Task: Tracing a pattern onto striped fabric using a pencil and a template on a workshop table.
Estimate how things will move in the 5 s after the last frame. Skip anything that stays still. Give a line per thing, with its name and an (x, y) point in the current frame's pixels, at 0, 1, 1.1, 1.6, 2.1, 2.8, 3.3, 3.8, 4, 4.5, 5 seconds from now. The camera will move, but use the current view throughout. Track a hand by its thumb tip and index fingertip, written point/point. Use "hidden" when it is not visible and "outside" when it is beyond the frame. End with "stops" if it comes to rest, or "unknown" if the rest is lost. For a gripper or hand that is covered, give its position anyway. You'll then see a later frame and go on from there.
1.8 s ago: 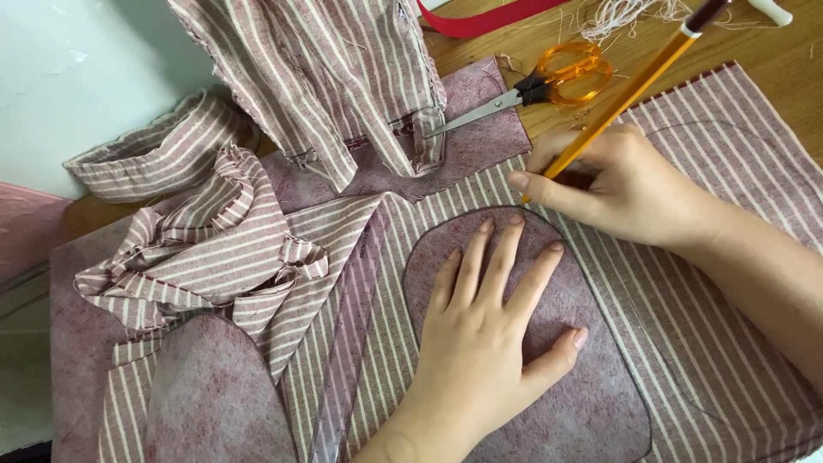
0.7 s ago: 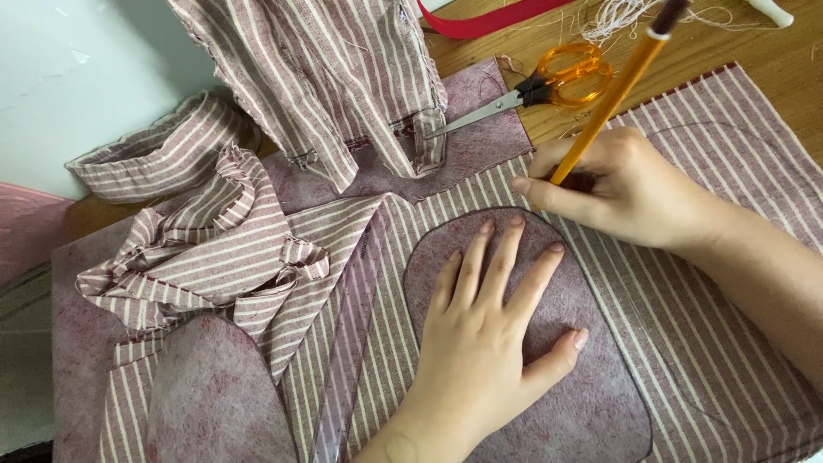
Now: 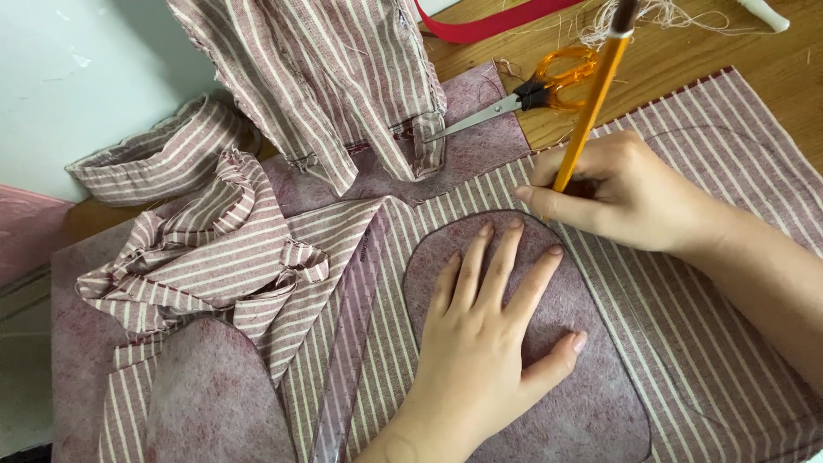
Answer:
orange pencil: (593, 103) (611, 100) (613, 98) (615, 98) (590, 101) (656, 85) (820, 141) outside outside outside outside
left hand: (579, 338)/(553, 254) (580, 340)/(554, 255) (579, 339)/(554, 255) (579, 339)/(554, 255) (578, 340)/(554, 254) (585, 346)/(566, 258) (680, 377)/(685, 280) (658, 328)/(659, 241) (622, 401)/(598, 319) outside/(556, 450) outside
right hand: (525, 201)/(530, 202) (521, 186)/(538, 203) (521, 186)/(534, 201) (520, 189)/(536, 202) (524, 194)/(531, 202) (562, 167)/(566, 181) (761, 129)/(765, 146) outside/(818, 228) (818, 259)/(793, 258) outside (756, 343)/(695, 299)

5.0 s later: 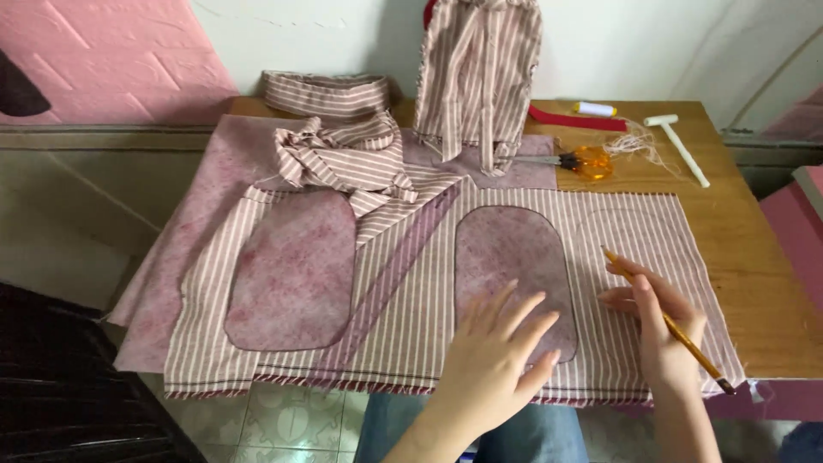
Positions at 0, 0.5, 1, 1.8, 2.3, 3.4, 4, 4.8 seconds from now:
orange pencil: (670, 323) (660, 334) (656, 344) (646, 344) (662, 336) (642, 307) (641, 308) (649, 313)
left hand: (557, 355)/(551, 316) (550, 348)/(550, 308) (552, 347)/(550, 308) (553, 348)/(550, 308) (563, 335)/(548, 298) (565, 305)/(557, 264) stops
right hand: (640, 278)/(619, 264) (630, 286)/(597, 285) (616, 293)/(591, 302) (610, 295)/(584, 306) (630, 284)/(602, 292) (596, 260)/(588, 282) (592, 262)/(586, 286) (596, 264)/(589, 292)

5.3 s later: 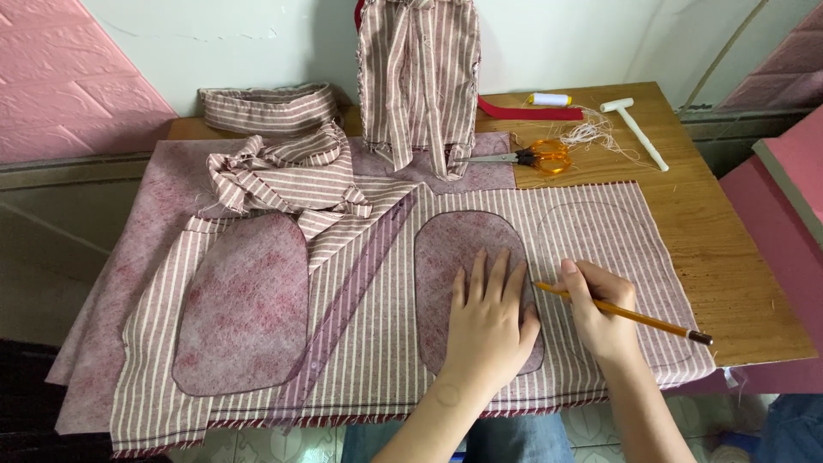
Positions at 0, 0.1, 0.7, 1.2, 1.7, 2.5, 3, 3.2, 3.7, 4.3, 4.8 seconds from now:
orange pencil: (622, 313) (623, 313) (631, 315) (632, 304) (615, 298) (615, 303) (626, 306) (628, 306) (633, 308) stops
right hand: (566, 266)/(558, 294) (566, 266)/(557, 295) (571, 271)/(559, 302) (592, 255)/(559, 277) (569, 258)/(550, 267) (562, 260)/(547, 274) (568, 262)/(554, 290) (570, 265)/(557, 292) (576, 269)/(561, 300) (577, 273)/(566, 309) (574, 281)/(573, 321)

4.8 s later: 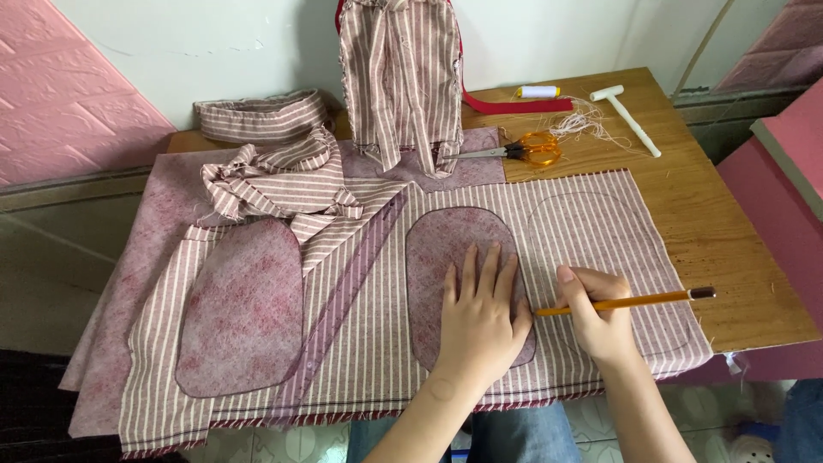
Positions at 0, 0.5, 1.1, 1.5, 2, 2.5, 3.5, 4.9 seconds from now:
orange pencil: (624, 302) (640, 304) (645, 334) (651, 324) (628, 319) (618, 325) (620, 344) (625, 335)
left hand: (526, 299)/(514, 258) (526, 300)/(514, 258) (525, 305)/(516, 261) (527, 305)/(516, 264) (529, 308)/(516, 265) (530, 307)/(516, 265) (530, 309)/(515, 265) (531, 324)/(515, 261)
right hand: (561, 271)/(563, 312) (579, 280)/(579, 314) (588, 294)/(571, 306) (574, 302)/(571, 289) (564, 308)/(560, 300) (558, 312)/(555, 305) (561, 333)/(556, 326) (561, 326)/(556, 318)

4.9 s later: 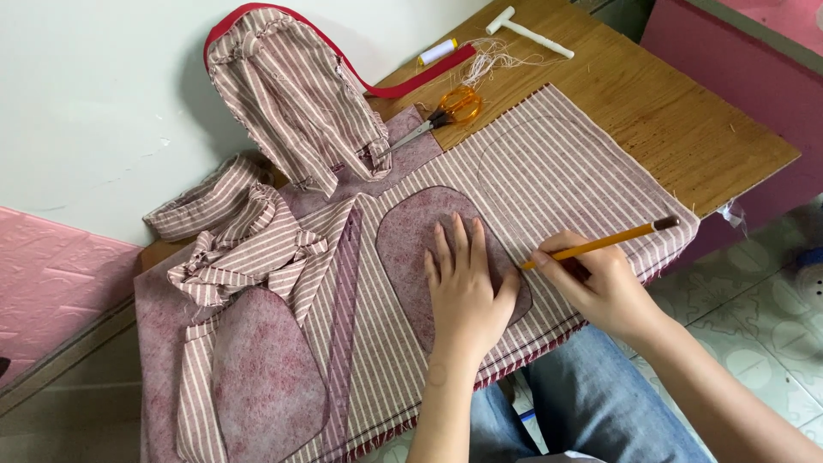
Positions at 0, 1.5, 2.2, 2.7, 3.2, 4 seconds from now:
orange pencil: (599, 243) (615, 234) (603, 243) (603, 248) (602, 254) (610, 244)
left hand: (514, 272)/(477, 220) (515, 273)/(480, 223) (521, 282)/(489, 232) stops

